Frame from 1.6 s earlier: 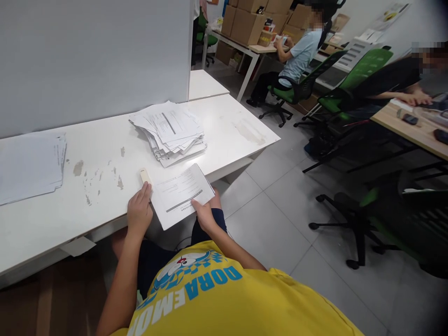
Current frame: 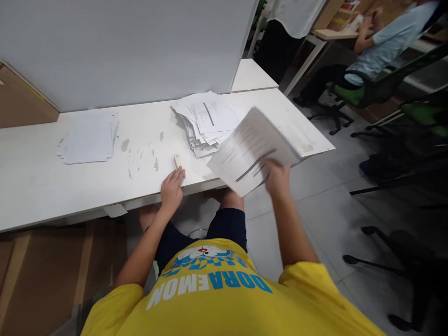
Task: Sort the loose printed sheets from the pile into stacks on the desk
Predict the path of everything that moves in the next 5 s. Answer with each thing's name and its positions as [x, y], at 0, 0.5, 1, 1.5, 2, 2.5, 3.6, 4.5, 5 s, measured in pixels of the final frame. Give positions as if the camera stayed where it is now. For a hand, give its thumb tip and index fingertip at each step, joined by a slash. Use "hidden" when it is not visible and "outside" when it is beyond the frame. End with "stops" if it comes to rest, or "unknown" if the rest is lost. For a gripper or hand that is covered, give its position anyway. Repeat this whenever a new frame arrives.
printed sheets with dark stripe: [251, 152] [206, 115] stops
printed sheets with short paragraphs: [90, 137] [90, 137] [90, 137] [92, 137] [143, 179] [168, 170] [181, 164] [179, 166] [116, 176]
left hand: [175, 186]/[184, 170] [173, 185]/[182, 171] [119, 157]/[104, 144] [104, 152]/[105, 158] [111, 187]/[117, 185] [128, 177]/[131, 178] [157, 176]/[155, 172] [158, 176]/[150, 169] [108, 187]/[83, 174]
right hand: [259, 157]/[255, 155] [209, 108]/[211, 102] [200, 144]/[192, 133] [203, 162]/[197, 157] [176, 177]/[166, 171] [178, 183]/[177, 173] [198, 170]/[196, 160] [213, 162]/[191, 161] [156, 164]/[156, 160]

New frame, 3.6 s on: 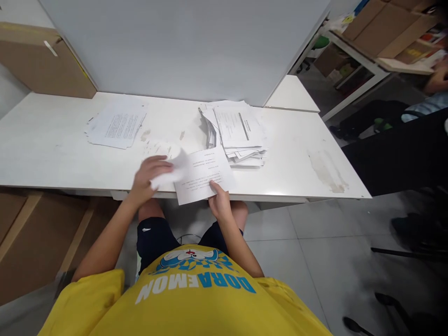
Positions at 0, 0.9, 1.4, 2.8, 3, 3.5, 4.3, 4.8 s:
printed sheets with short paragraphs: [197, 175] [198, 174] [145, 166] [211, 202] [213, 198] [224, 197] [222, 197] [228, 196]
left hand: [169, 176]/[169, 170] [170, 176]/[165, 165] [121, 172]/[102, 154] [193, 182]/[198, 172] [193, 183]/[198, 172] [197, 185]/[203, 178] stops
right hand: [212, 180]/[212, 168] [231, 176]/[207, 168] [172, 162]/[173, 158] [230, 200]/[229, 195] [233, 196]/[231, 193] [244, 196]/[242, 193] [242, 195]/[240, 193] [248, 194]/[247, 192]

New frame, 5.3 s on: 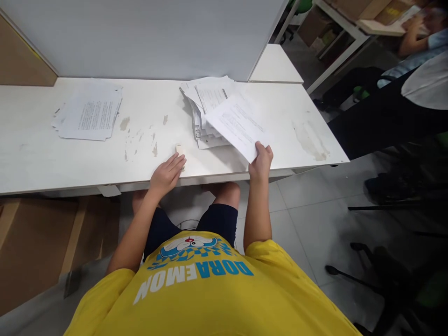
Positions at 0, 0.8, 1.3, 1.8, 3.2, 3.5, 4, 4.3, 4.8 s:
printed sheets with short paragraphs: [238, 124] [224, 104] [223, 109] stops
printed sheets with dense text: [92, 112] [92, 112] [92, 112] [92, 112] [84, 114] [84, 114] [83, 114] [83, 111] [88, 116]
left hand: [180, 171]/[187, 160] [178, 171]/[186, 159] [177, 171]/[185, 159] [133, 144]/[126, 128] [98, 135]/[86, 130] [102, 134]/[85, 129] [99, 134]/[87, 128] [90, 131]/[81, 129] [72, 131]/[69, 127]
right hand: [257, 141]/[258, 139] [240, 118]/[260, 117] [242, 135]/[246, 131] [242, 136]/[245, 133] [241, 139]/[243, 135] stops

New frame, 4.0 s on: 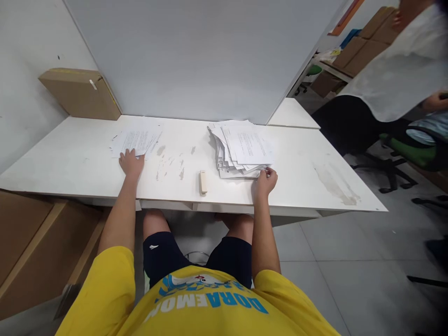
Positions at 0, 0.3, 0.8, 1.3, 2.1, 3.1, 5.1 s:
left hand: [143, 155]/[135, 149] [138, 151]/[131, 149] [126, 150]/[124, 147] [149, 156]/[144, 158] [147, 159]/[149, 159] [148, 153]/[143, 150] unknown
right hand: [264, 172]/[265, 168] [263, 172]/[265, 168] [263, 172]/[264, 168] [264, 172]/[265, 169] [263, 173]/[263, 169] [263, 172]/[263, 169] [216, 194]/[200, 191]

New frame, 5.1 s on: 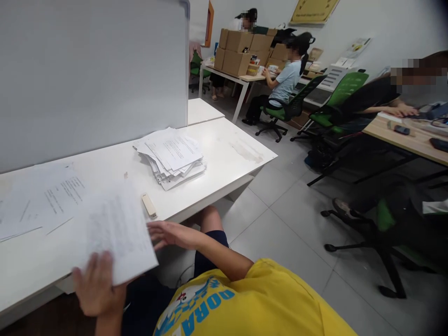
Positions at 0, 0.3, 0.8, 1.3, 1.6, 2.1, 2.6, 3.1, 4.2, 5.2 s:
printed sheets with dense text: hidden [140, 253] [152, 229] [161, 237] [164, 238] [174, 236] [182, 234] [188, 219] [186, 216] [177, 151]
right hand: [160, 221]/[146, 225] [154, 242]/[151, 236] [183, 232]/[174, 228] [179, 247]/[170, 237] [181, 243]/[173, 235] [188, 234]/[182, 230] [187, 246]/[183, 240] [190, 234]/[187, 234] [181, 228]/[183, 226] [188, 145]/[191, 137]

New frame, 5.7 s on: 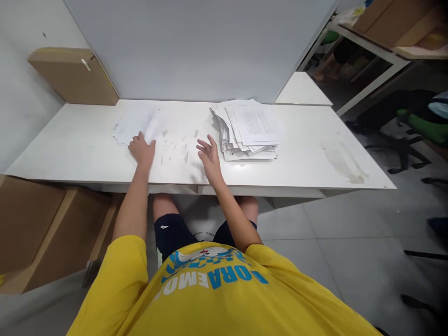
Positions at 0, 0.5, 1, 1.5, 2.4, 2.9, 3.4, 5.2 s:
printed sheets with sparse text: [143, 126] [162, 140] [157, 164] [165, 173] [164, 192] [174, 145] [163, 153] hidden
left hand: [154, 141]/[140, 132] [153, 156]/[154, 143] [169, 198]/[166, 181] [156, 179]/[149, 170] [160, 194]/[160, 190] [162, 154]/[155, 145] [152, 158]/[144, 148] [194, 198]/[191, 185]
right hand: [197, 150]/[204, 135] [173, 133]/[172, 136] [177, 166]/[177, 161] [177, 170]/[178, 161] [179, 187]/[175, 178] [187, 152]/[186, 142] [171, 146]/[159, 145] unknown

